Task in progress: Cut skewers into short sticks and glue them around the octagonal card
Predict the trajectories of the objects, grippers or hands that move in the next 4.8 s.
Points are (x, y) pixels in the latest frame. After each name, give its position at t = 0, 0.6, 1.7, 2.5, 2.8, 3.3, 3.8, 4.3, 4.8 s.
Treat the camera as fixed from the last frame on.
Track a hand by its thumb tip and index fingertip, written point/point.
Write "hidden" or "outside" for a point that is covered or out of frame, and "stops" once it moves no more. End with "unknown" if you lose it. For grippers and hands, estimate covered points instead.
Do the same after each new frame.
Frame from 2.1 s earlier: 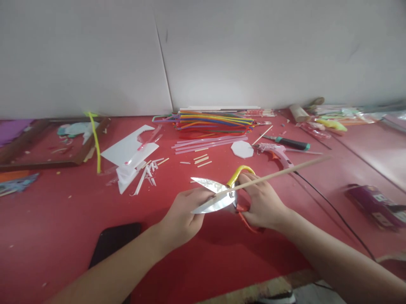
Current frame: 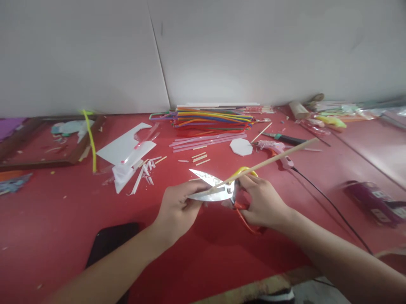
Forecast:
scissors with yellow and red handles: (230, 192) (230, 191) (226, 196) (222, 196) stops
long wooden skewer: (263, 164) (268, 170) (195, 136) (242, 190) (243, 192) (244, 195) (248, 195) (256, 189) (245, 183)
left hand: (205, 194)/(214, 196) (205, 194)/(216, 198) (183, 165)/(187, 168) (209, 197)/(212, 200) (206, 203)/(211, 208) (206, 204)/(212, 208) (203, 203)/(209, 209) (210, 183)/(213, 195) (195, 169)/(197, 169)
right hand: (228, 201)/(238, 195) (227, 200)/(234, 193) (238, 204)/(225, 194) (228, 195)/(222, 197) (226, 199)/(219, 199) (227, 202)/(219, 201) (227, 204)/(224, 209) (239, 190)/(233, 178) (226, 207)/(213, 176)

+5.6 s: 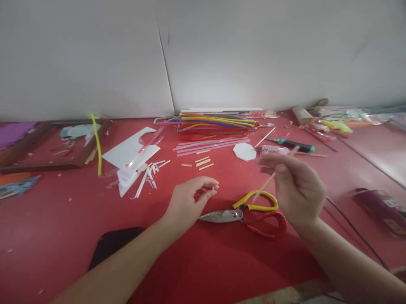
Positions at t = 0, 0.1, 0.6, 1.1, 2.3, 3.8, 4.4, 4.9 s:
long wooden skewer: (276, 173) (288, 152) (229, 167) (220, 184) (221, 190) (221, 186) (221, 186) (216, 179)
left hand: (213, 190)/(216, 186) (213, 191)/(216, 187) (210, 192)/(213, 189) (210, 193)/(214, 192) (215, 195)/(217, 197) (210, 195)/(214, 197) (215, 194)/(215, 197) (214, 191)/(213, 194)
right hand: (277, 166)/(267, 158) (271, 162)/(262, 156) (224, 187)/(218, 186) (222, 192)/(213, 195) (218, 192)/(215, 199) (218, 194)/(215, 201) (252, 203)/(250, 201) unknown

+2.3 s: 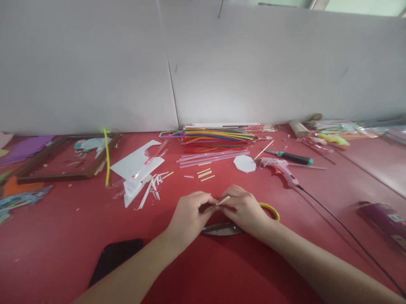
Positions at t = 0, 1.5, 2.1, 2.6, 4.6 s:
scissors with yellow and red handles: (240, 228) (240, 228) (239, 223) hidden (289, 237)
long wooden skewer: (223, 201) (223, 198) (223, 197) (218, 190) (228, 218)
left hand: (217, 206)/(220, 208) (212, 206)/(216, 209) (217, 205)/(217, 208) (216, 202)/(216, 205) (239, 243)/(223, 237)
right hand: (220, 203)/(217, 211) (220, 205)/(218, 213) (254, 215)/(252, 213) unknown

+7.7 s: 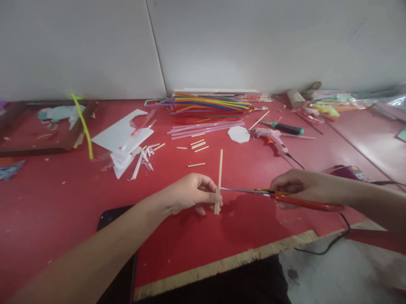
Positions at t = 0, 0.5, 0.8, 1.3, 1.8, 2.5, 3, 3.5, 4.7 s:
scissors with yellow and red handles: (270, 193) (262, 177) (257, 168) (250, 153) (232, 166) (231, 173) (234, 182) (233, 182) (232, 175)
long wooden skewer: (219, 181) (218, 180) (215, 170) (226, 115) (206, 132) (225, 158) (244, 171) (239, 169) (235, 162)
short wooden stick: (216, 201) (215, 200) (213, 190) (198, 147) (195, 151) (191, 158) stops
left hand: (226, 199)/(217, 199) (226, 198)/(215, 197) (222, 187)/(213, 188) (195, 159)/(200, 160) (196, 153)/(195, 153) (206, 169)/(208, 170) (219, 177)/(220, 180) (214, 178)/(217, 180) (206, 176)/(218, 174)

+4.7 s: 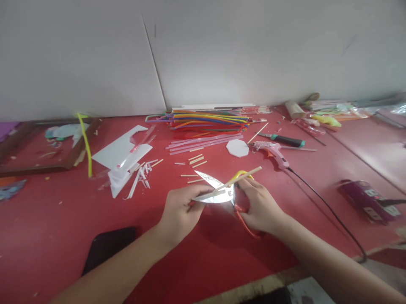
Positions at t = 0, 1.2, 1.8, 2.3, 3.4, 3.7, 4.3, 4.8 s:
scissors with yellow and red handles: (231, 193) (230, 194) (231, 201) (231, 196) (236, 199) (235, 207) (233, 197) (235, 202)
long wooden skewer: (233, 182) (228, 182) (236, 187) (229, 179) (235, 185) (234, 196) (233, 177) (236, 188)
left hand: (204, 196)/(215, 195) (207, 195)/(219, 201) (212, 211)/(210, 220) (212, 195)/(214, 208) (211, 211)/(211, 220) (219, 213)/(207, 236) (207, 199)/(219, 200) (214, 213)/(209, 225)
right hand: (232, 203)/(236, 196) (236, 204)/(239, 199) (228, 213)/(232, 202) (225, 210)/(237, 203) (236, 211)/(242, 204) (243, 217)/(241, 210) (227, 212)/(239, 206) (237, 212)/(245, 206)

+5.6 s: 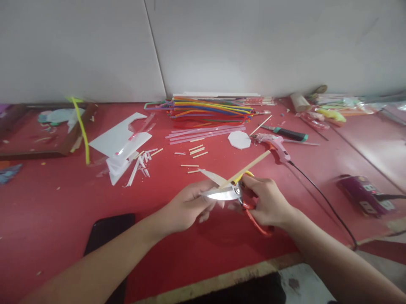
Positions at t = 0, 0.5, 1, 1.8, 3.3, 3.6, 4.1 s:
scissors with yellow and red handles: (237, 192) (232, 186) (231, 183) (241, 161) (241, 167) stops
long wooden skewer: (240, 173) (233, 168) (229, 168) (197, 144) (220, 195) stops
left hand: (221, 194)/(217, 207) (209, 186)/(215, 199) (215, 185)/(211, 200) (191, 162)/(198, 166) (205, 200)/(205, 201) (207, 199)/(205, 201) (201, 202)/(207, 203)
right hand: (233, 205)/(248, 199) (226, 199)/(239, 192) (226, 196)/(237, 188) (253, 174)/(246, 163) (225, 196)/(220, 199) (226, 196)/(220, 199) (226, 197)/(223, 202)

